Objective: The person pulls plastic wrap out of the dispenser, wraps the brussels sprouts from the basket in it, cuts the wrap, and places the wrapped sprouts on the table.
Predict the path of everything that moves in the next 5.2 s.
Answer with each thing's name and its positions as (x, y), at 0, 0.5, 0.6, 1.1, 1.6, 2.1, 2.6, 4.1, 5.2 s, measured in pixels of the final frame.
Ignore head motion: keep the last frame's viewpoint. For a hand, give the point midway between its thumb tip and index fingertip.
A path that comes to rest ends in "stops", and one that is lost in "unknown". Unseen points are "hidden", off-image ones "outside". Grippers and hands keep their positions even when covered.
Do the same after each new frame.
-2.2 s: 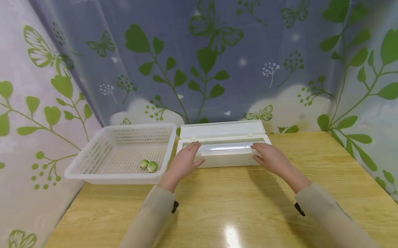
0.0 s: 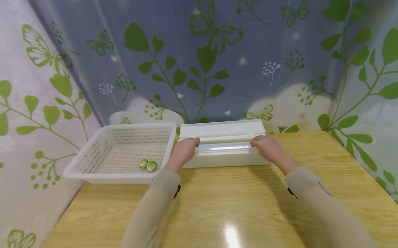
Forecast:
left hand: (195, 145) (195, 146) (195, 146) (193, 146) (192, 143) (190, 140) (188, 140) (185, 138) (182, 137)
right hand: (252, 145) (250, 144) (249, 144) (249, 143) (248, 140) (250, 137) (254, 136) (258, 135) (262, 137)

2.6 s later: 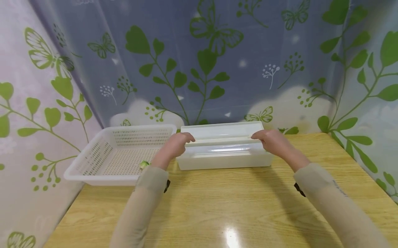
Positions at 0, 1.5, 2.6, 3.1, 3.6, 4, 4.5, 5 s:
clear plastic wrap: (223, 145) (224, 143) (224, 143) (225, 143) (225, 143) (227, 150) (224, 165) (225, 174)
left hand: (189, 142) (185, 140) (183, 139) (180, 142) (178, 137) (179, 152) (186, 173) (188, 189)
right hand: (254, 137) (258, 137) (262, 138) (266, 141) (269, 140) (272, 153) (258, 179) (262, 196)

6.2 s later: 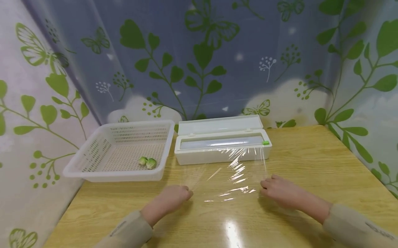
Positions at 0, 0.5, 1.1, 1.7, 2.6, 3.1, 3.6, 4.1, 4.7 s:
left hand: (185, 194) (186, 195) (190, 195) (185, 197) (185, 197) (188, 183) (184, 167) (171, 153) (155, 146)

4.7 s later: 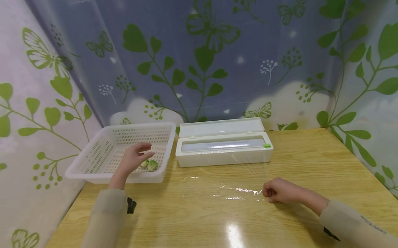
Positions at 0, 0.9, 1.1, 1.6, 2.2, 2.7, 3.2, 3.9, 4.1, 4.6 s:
brussels sprout: (144, 164) (144, 164) (144, 164) (144, 164) (144, 165) (144, 164) (144, 153) (165, 139) (175, 141) (200, 154)
left hand: (156, 147) (153, 149) (151, 149) (150, 155) (149, 159) (148, 163) (148, 152) (169, 139) (179, 142) (203, 154)

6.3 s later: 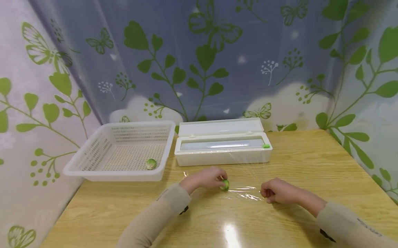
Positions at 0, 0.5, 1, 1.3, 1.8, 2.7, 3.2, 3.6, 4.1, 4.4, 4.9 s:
clear plastic wrap: (230, 184) (227, 180) (226, 179) (227, 179) (226, 179) (226, 178) (226, 177) (226, 176) (225, 173) stops
brussels sprout: (225, 185) (223, 183) (223, 183) (223, 183) (223, 183) (223, 183) (222, 183) (222, 182) (221, 178) (221, 176) (222, 173)
left hand: (225, 181) (213, 180) (199, 195) (193, 203) (193, 199) (196, 194) (200, 193) (198, 186) (195, 178) (193, 178) (191, 170)
right hand: (264, 195) (264, 195) (262, 198) (264, 202) (261, 196) (259, 193) (257, 181) (257, 179) (256, 177) (258, 175) (256, 171)

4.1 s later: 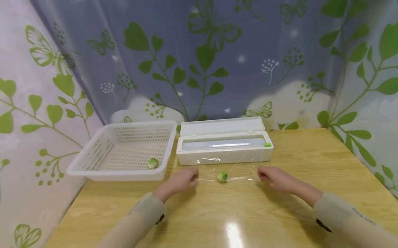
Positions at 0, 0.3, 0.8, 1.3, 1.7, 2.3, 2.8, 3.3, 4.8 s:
brussels sprout: (223, 177) (223, 175) (223, 172) stops
left hand: (197, 177) (195, 178) (193, 169) (193, 165) (193, 165) (190, 169) (189, 171) (188, 170) (187, 168)
right hand: (257, 175) (259, 174) (257, 170) (256, 166) (254, 165) (255, 164) (252, 163) (254, 162) (260, 164)

